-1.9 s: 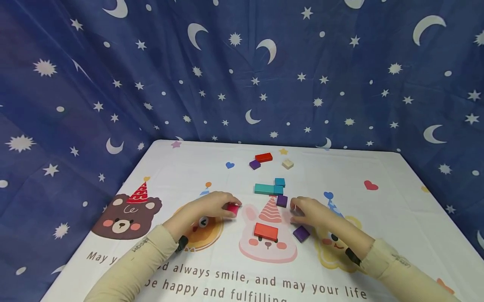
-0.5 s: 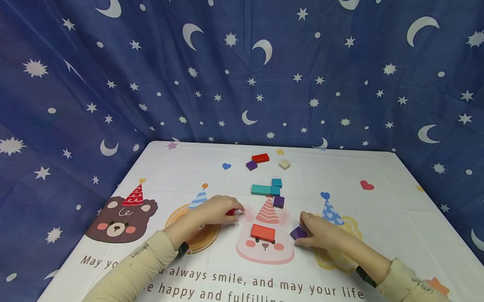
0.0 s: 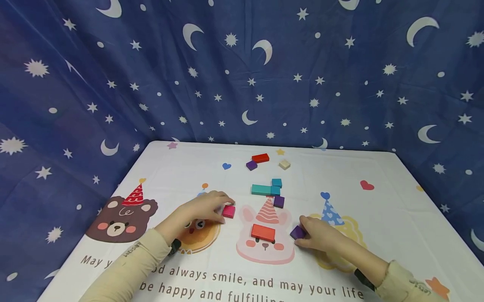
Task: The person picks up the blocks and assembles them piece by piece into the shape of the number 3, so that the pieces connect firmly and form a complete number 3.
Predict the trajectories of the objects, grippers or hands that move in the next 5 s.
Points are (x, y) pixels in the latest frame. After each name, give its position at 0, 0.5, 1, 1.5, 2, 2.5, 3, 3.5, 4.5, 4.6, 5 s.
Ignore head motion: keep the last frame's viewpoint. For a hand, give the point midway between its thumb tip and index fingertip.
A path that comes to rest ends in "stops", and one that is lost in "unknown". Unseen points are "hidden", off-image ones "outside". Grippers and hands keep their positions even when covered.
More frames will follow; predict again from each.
purple square block: (298, 233) (290, 223) (278, 217) (276, 213) stops
right hand: (296, 238) (288, 227) (276, 219) (276, 216) (274, 217) (273, 216) (271, 216) (272, 216) (265, 232) (264, 233) (266, 236)

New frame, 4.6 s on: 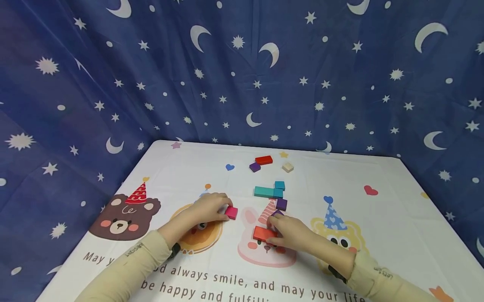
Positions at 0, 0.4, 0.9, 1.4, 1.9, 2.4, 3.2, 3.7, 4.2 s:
pink square block: (231, 213) (231, 213) (232, 213) (232, 212) (234, 212) (241, 213) stops
orange rectangular block: (265, 235) (265, 235) (260, 230) (257, 219) stops
left hand: (230, 214) (230, 214) (229, 214) (230, 214) (234, 214) (240, 214) stops
right hand: (267, 236) (268, 239) (262, 232) (260, 221) stops

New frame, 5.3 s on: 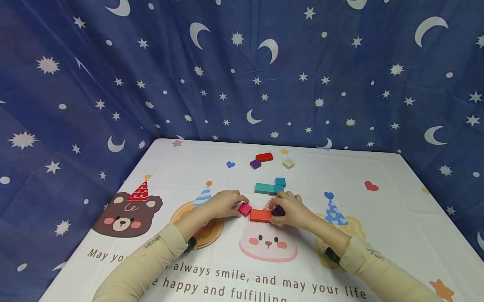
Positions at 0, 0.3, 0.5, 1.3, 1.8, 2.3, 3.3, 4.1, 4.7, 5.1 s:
left hand: (244, 210) (244, 209) (244, 208) (251, 194) (253, 189) (256, 187) (254, 182) (250, 181) (246, 189) (246, 192)
right hand: (269, 216) (273, 214) (276, 211) (286, 192) (286, 192) (286, 193) (292, 183) (295, 168) (291, 164) (291, 166)

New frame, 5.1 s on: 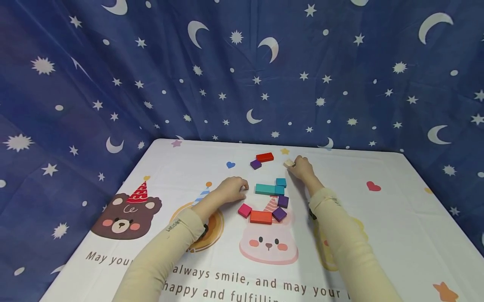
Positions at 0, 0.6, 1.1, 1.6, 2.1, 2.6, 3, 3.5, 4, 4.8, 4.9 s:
cream square block: (289, 163) (285, 169) (281, 172) stops
right hand: (291, 166) (289, 171) (284, 174) (280, 174) (281, 173) (281, 174) (281, 179) (283, 183) (285, 183) (280, 169) (279, 170)

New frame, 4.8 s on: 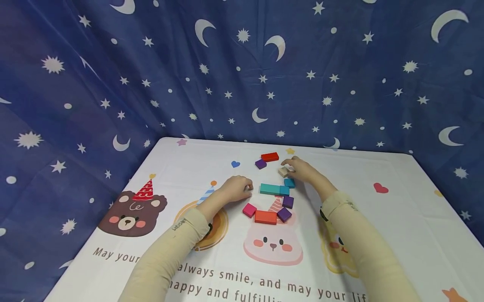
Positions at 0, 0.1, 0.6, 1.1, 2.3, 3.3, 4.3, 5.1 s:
right hand: (285, 169) (284, 170) (286, 170) (293, 184) (293, 183) (286, 166) (285, 170) (290, 167)

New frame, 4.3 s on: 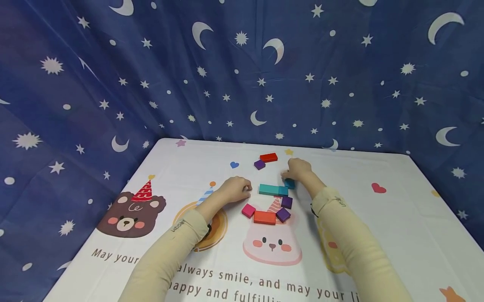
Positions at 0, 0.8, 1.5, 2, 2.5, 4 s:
red rectangular block: (268, 158) (268, 158) (268, 158) (268, 158) (269, 161) (273, 172)
left hand: (250, 192) (249, 193) (254, 174) (249, 174) (244, 181) (246, 180)
right hand: (286, 174) (291, 171) (303, 179) (289, 165) (272, 161) (276, 174)

